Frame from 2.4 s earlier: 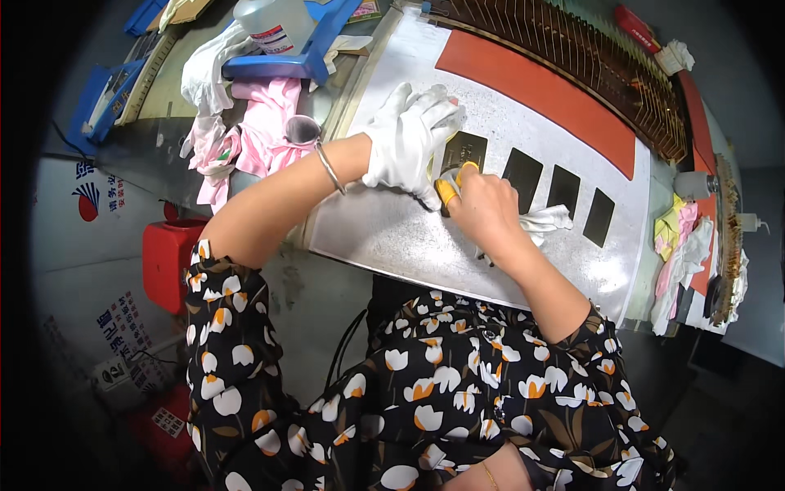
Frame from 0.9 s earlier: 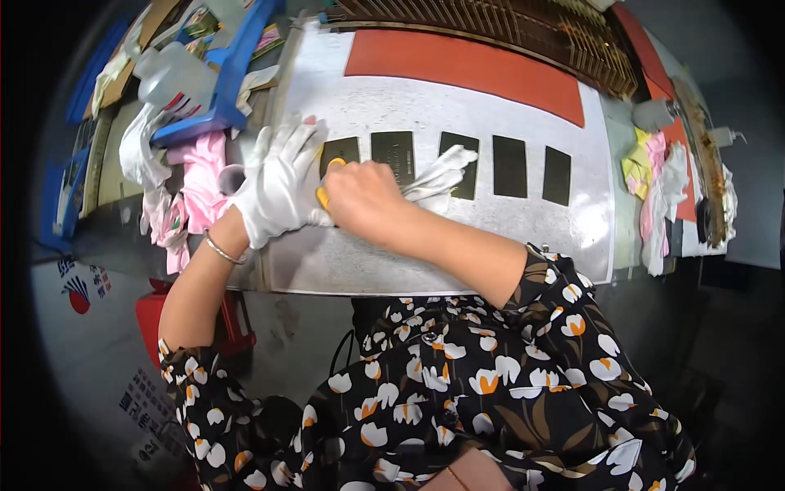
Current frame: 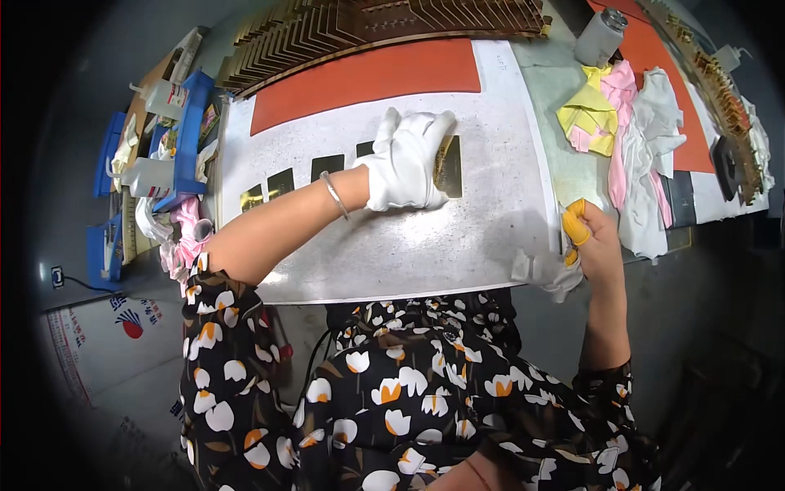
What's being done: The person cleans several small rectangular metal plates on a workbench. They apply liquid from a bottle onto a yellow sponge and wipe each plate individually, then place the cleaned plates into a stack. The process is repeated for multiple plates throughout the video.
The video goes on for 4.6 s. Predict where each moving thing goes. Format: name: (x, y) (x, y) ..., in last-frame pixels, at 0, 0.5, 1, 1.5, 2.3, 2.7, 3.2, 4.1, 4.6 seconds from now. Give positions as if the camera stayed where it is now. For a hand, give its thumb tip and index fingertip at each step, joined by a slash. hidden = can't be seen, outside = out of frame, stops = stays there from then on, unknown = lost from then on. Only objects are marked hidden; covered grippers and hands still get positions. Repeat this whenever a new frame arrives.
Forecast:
gold rectangular metal plate: (328, 168) (328, 168) (328, 168) (328, 168) (328, 168) (328, 186) (333, 183) (352, 201) (329, 193)
gold rectangular metal plate: (365, 150) (365, 150) (365, 150) (382, 171) (395, 171) stops
gold rectangular metal plate: (448, 166) (446, 166) (474, 174) (466, 164) stops
round wiping pad wrapped in white cloth: (554, 260) (569, 263) (572, 256) (570, 255) (570, 255) (573, 253) (577, 249) (580, 246) (584, 243)
left hand: (437, 186)/(450, 122) (443, 196)/(446, 127) (473, 185)/(475, 135) (390, 206)/(395, 131) (400, 198)/(399, 140) (331, 216)/(327, 140) (337, 206)/(330, 145) (350, 210)/(344, 169) (300, 221)/(288, 168)
right hand: (561, 217)/(565, 228) (565, 220)/(565, 225) (576, 219)/(570, 216) (579, 220)/(572, 212) (573, 216)/(570, 216) (580, 216)/(572, 212) (587, 210)/(581, 207) (594, 208)/(586, 206) (597, 203)/(591, 200)

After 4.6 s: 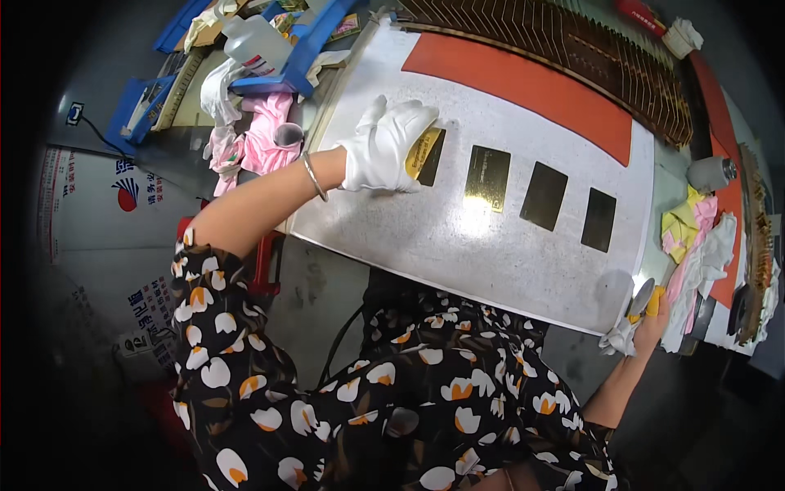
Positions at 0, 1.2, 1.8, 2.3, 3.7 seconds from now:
gold rectangular metal plate: hidden (376, 151) (361, 154) stops
gold rectangular metal plate: (424, 153) (416, 171) stops
left hand: (420, 181)/(439, 124) (374, 172)/(388, 106) (357, 178)/(368, 119) (349, 146)/(374, 109) (436, 121)/(447, 130)

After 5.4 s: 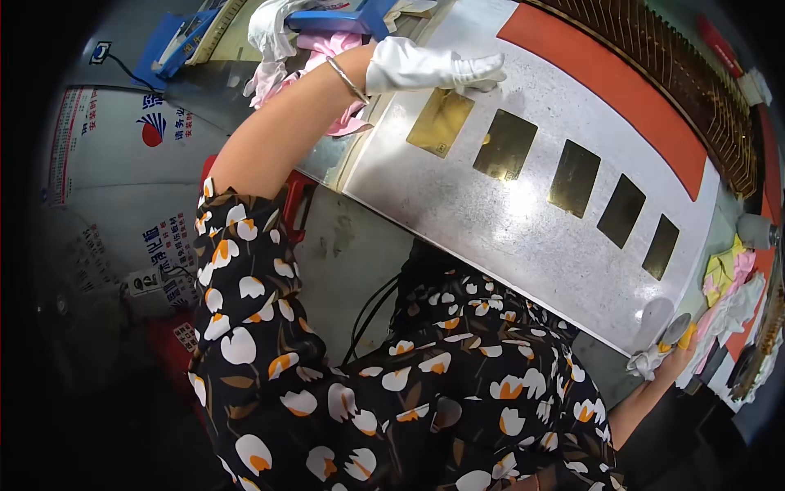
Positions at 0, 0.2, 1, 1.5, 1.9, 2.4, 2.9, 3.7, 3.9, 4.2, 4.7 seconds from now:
round wiping pad wrapped in white cloth: (659, 347) (659, 347) (463, 118) (454, 114) (455, 112) (464, 103) (575, 143) (635, 361) (635, 360) (638, 359) (641, 357)
left hand: (488, 50)/(498, 75) (489, 65)/(499, 79) (437, 204)/(423, 142) (441, 208)/(425, 146) (442, 209)/(425, 147) (441, 209)/(425, 147) (429, 167)/(423, 102) (628, 123)/(609, 123) (655, 149)/(638, 146) (687, 162)/(663, 168) (717, 234)/(696, 219)
right hand: (685, 332)/(683, 323) (685, 333)/(685, 322) (468, 109)/(466, 103) (467, 108)/(461, 105) (468, 107)/(459, 102) (467, 97)/(469, 91) (550, 96)/(560, 100) (656, 334)/(651, 336) stops

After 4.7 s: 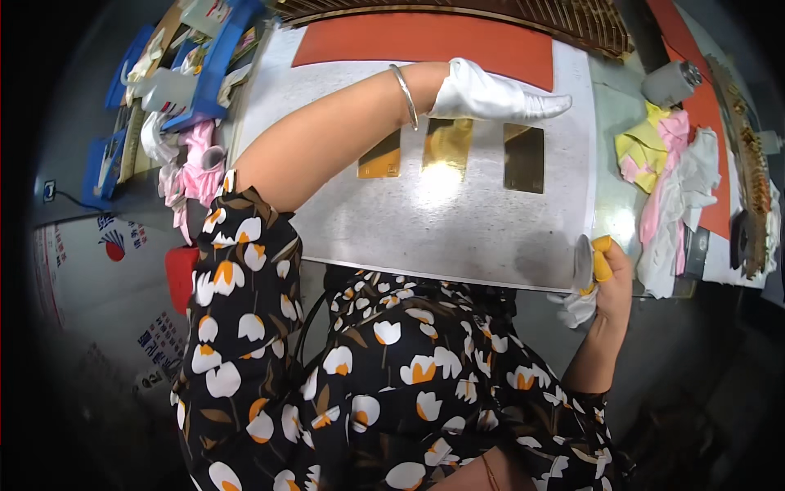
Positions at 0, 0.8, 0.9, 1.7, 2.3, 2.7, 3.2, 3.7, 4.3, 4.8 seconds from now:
round wiping pad wrapped in white cloth: (580, 282) (257, 45) (220, 43) (180, 52) (170, 49) (262, 27) (645, 230) (640, 259) (530, 146) (522, 163)
left hand: (561, 99)/(553, 105) (150, 133)/(124, 145) (173, 114)/(144, 121) (200, 87)/(179, 85) (196, 91)/(182, 87) (163, 88)/(147, 77) (650, 202)/(663, 200) (664, 214)/(671, 209) (500, 185)/(485, 115) (509, 182)/(502, 114)
right hand: (590, 251)/(585, 251) (243, 11)/(232, 22) (201, 19)/(190, 29) (167, 30)/(154, 40) (157, 31)/(146, 44) outside/(242, 0) (633, 223)/(645, 230) (645, 269)/(652, 260) (522, 125)/(537, 129) (510, 146)/(533, 150)

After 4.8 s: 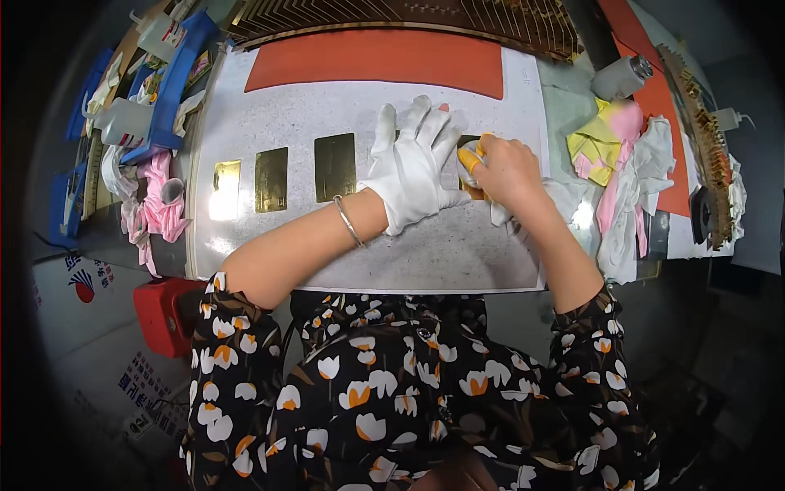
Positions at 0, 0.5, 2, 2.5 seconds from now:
round wiping pad wrapped in white cloth: (476, 172) (481, 202) (421, 185) (415, 237)
left hand: (464, 193)/(453, 126) (451, 202)/(450, 123) (393, 194)/(389, 120) (329, 199)/(314, 129)
right hand: (463, 157)/(485, 158) (466, 185)/(491, 188) (406, 172)/(422, 170) (387, 211)/(415, 209)

